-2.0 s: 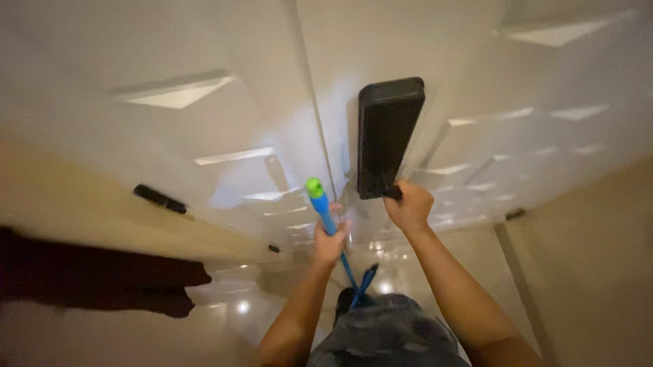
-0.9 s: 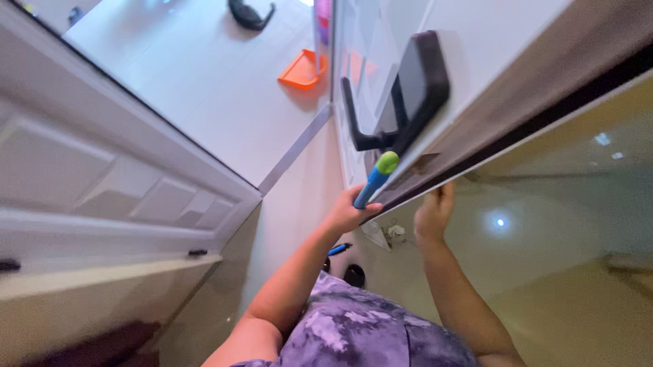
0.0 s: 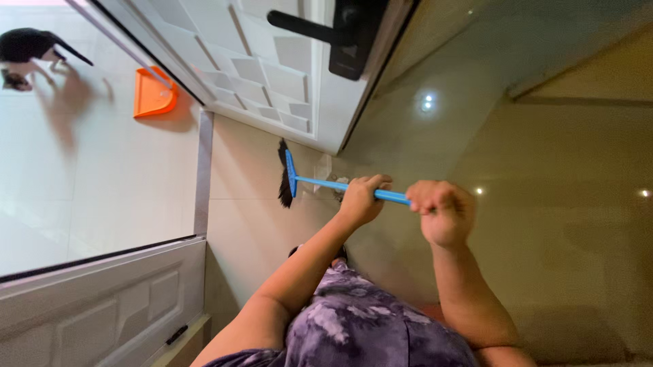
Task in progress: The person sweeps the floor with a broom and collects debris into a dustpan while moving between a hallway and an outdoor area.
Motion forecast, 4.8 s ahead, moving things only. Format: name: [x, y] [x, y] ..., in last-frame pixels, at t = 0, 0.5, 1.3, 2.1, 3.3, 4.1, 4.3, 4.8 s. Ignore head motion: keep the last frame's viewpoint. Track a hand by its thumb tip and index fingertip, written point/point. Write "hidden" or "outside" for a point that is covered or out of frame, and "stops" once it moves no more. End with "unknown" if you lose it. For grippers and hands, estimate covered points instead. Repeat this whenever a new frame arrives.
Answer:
blue broom with green tip: [335, 186] [373, 209] [211, 86] [109, 1] outside [148, 78] [172, 109] [190, 144]
orange long-handled dustpan: [154, 94] [154, 94] [154, 94] [154, 94] [139, 107] [202, 120] [243, 127] [253, 137]
left hand: [384, 188]/[388, 182] [420, 215]/[425, 208] [198, 68]/[195, 50] outside [115, 29]/[113, 33] [93, 73]/[105, 72] [125, 98]/[137, 92] [163, 58]/[158, 52]
right hand: [447, 196]/[431, 210] [471, 216]/[463, 237] [219, 91]/[213, 96] [124, 15]/[118, 19] outside [180, 71]/[158, 76] [193, 120]/[174, 116] [175, 161]/[176, 158]

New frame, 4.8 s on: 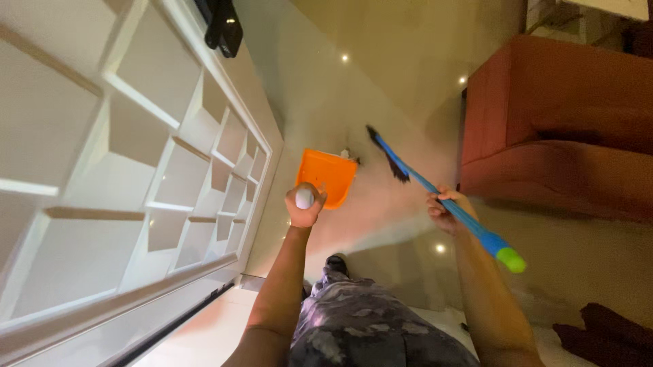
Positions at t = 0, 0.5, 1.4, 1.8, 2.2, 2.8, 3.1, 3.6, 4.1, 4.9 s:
blue broom with green tip: [423, 182] [391, 188] [395, 187] [377, 230] [388, 184] [386, 221] [384, 210] [380, 245] [343, 211] [360, 194]
orange long-handled dustpan: [328, 176] [337, 211] [319, 210] [314, 217] [311, 218] [305, 222] [304, 232] [307, 240] [297, 225] [299, 220]
flat white paper scrap: [328, 163] [328, 163] [328, 163] [310, 182] [312, 190] [292, 234] [296, 238] [288, 250] [266, 220] [263, 213]
crumpled white paper scrap: [347, 154] [347, 154] [317, 211] [309, 219] [302, 225] hidden hidden hidden hidden hidden
left hand: [323, 194]/[314, 198] [330, 203]/[324, 205] [310, 212]/[305, 211] [291, 216]/[289, 215] [293, 221]/[289, 218] [280, 234]/[277, 233] [292, 245]/[289, 243] [284, 237]/[282, 234] [271, 235]/[268, 233] [275, 222]/[274, 223]
right hand: [442, 196]/[444, 193] [393, 218]/[399, 208] [407, 219]/[410, 206] [411, 260]/[410, 248] [411, 216]/[409, 207] [425, 241]/[421, 238] [401, 238]/[402, 236] [414, 258]/[417, 256] [365, 246]/[369, 246] [367, 234]/[373, 233]

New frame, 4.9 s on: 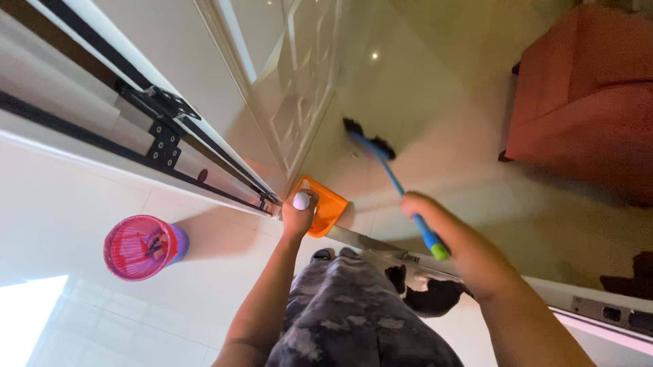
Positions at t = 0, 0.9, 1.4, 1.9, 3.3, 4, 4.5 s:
blue broom with green tip: [397, 185] [386, 235] [383, 249] [274, 267] [179, 260] [178, 249] [181, 250]
orange long-handled dustpan: [321, 207] [326, 254] [302, 269] [181, 358] [51, 327] [46, 324] [34, 345]
flat white paper scrap: [305, 186] [306, 231] [293, 254] [198, 308] [135, 270] [156, 257] hidden
crumpled white paper scrap: hidden [318, 260] [301, 273] [179, 363] hidden hidden hidden
left hand: [317, 196]/[315, 197] [312, 247]/[309, 245] [263, 289]/[255, 282] outside [205, 361]/[199, 364] [214, 346]/[207, 349] [185, 362]/[176, 366]
right hand: [398, 226]/[405, 226] [408, 264]/[413, 266] [425, 262]/[424, 253] [335, 258]/[324, 245] [204, 268]/[209, 265] [211, 256]/[216, 253] [210, 256]/[219, 254]

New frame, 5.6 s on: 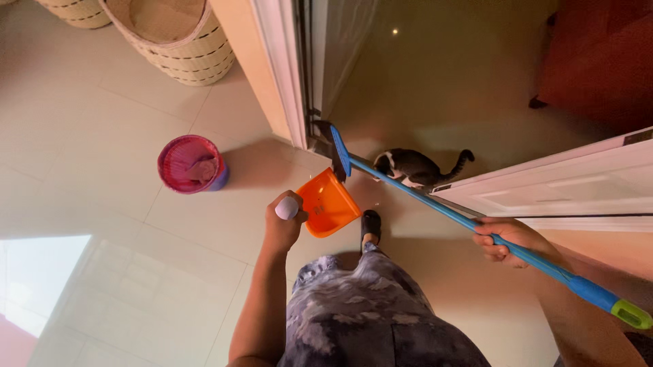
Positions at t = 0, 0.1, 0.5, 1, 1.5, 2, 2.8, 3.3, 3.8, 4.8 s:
blue broom with green tip: [428, 202] [439, 186] [493, 129] [449, 153] [527, 111] [530, 91] [515, 92] [560, 49] [479, 69] [459, 25]
orange long-handled dustpan: [328, 204] [341, 189] [387, 120] [426, 44] outside outside [455, 45] [456, 29] [445, 30] [440, 24]
left hand: [305, 216]/[300, 210] [319, 204]/[312, 199] [369, 147]/[365, 142] [409, 68]/[406, 59] outside outside [433, 50]/[433, 42] [433, 35]/[435, 26] [425, 38]/[425, 29] [428, 52]/[428, 46]
right hand: [479, 226]/[482, 230] [492, 220]/[492, 223] [497, 167]/[501, 166] [470, 178]/[469, 181] [502, 145]/[500, 141] [543, 119]/[547, 124] [515, 120]/[513, 124] [564, 68]/[561, 73] [509, 73]/[508, 78] [491, 38]/[489, 40]

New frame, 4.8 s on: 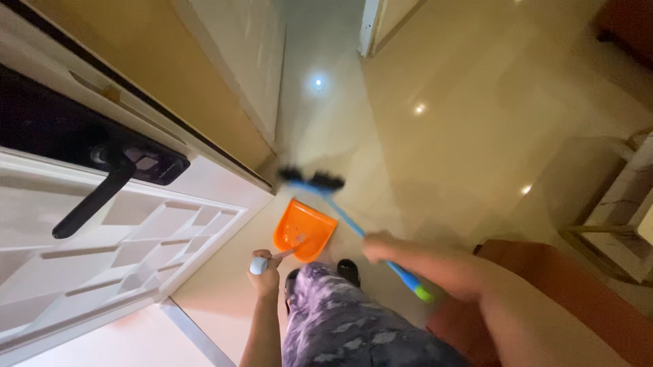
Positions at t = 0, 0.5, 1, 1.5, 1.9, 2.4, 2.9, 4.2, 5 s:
blue broom with green tip: [349, 221] [392, 188] [333, 126] [344, 194] [419, 202] [411, 244] [343, 312] [331, 320] [290, 324]
orange long-handled dustpan: [304, 230] [298, 223] [295, 175] [297, 174] [322, 162] [325, 209] [274, 276] [219, 281] [203, 314]
left hand: [273, 260]/[270, 258] [274, 242]/[270, 238] [274, 207]/[265, 206] [273, 164]/[276, 164] [305, 177]/[303, 172] [302, 223]/[298, 221] [255, 283]/[248, 278] [199, 302]/[195, 299] [186, 326]/[183, 324]
right hand: [372, 253]/[372, 251] [424, 213]/[424, 211] [331, 146]/[337, 145] [371, 231]/[374, 228] [421, 247]/[432, 247] [403, 280]/[406, 282] [354, 360]/[355, 361] [352, 361]/[354, 360] outside

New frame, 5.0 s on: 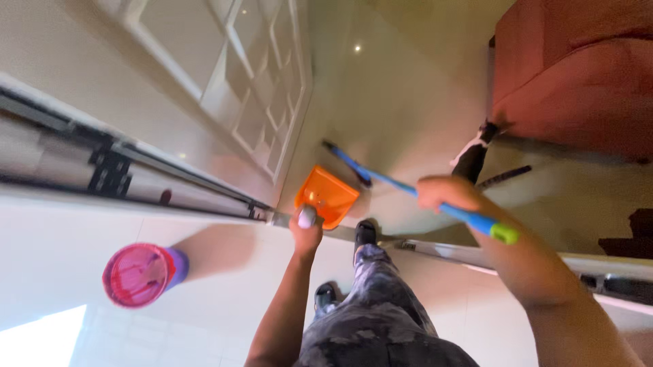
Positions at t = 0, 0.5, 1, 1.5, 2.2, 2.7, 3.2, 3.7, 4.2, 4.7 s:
blue broom with green tip: [396, 183] [359, 276] [423, 245] [408, 320] [302, 313] [248, 300] [293, 315] [356, 333] [345, 330] [365, 341]
orange long-handled dustpan: [328, 197] [291, 282] [321, 297] [332, 304] outside outside outside outside outside outside
left hand: [319, 217]/[316, 215] [286, 315]/[281, 314] [319, 327]/[313, 327] [333, 318]/[329, 316] outside outside outside outside outside outside
right hand: [441, 207]/[440, 202] [396, 318]/[390, 306] [459, 284]/[455, 276] [466, 348]/[462, 340] [349, 317]/[350, 311] [286, 313]/[278, 297] [344, 341]/[337, 322] [406, 343]/[411, 338] [391, 344]/[394, 340] [417, 343]/[413, 334]

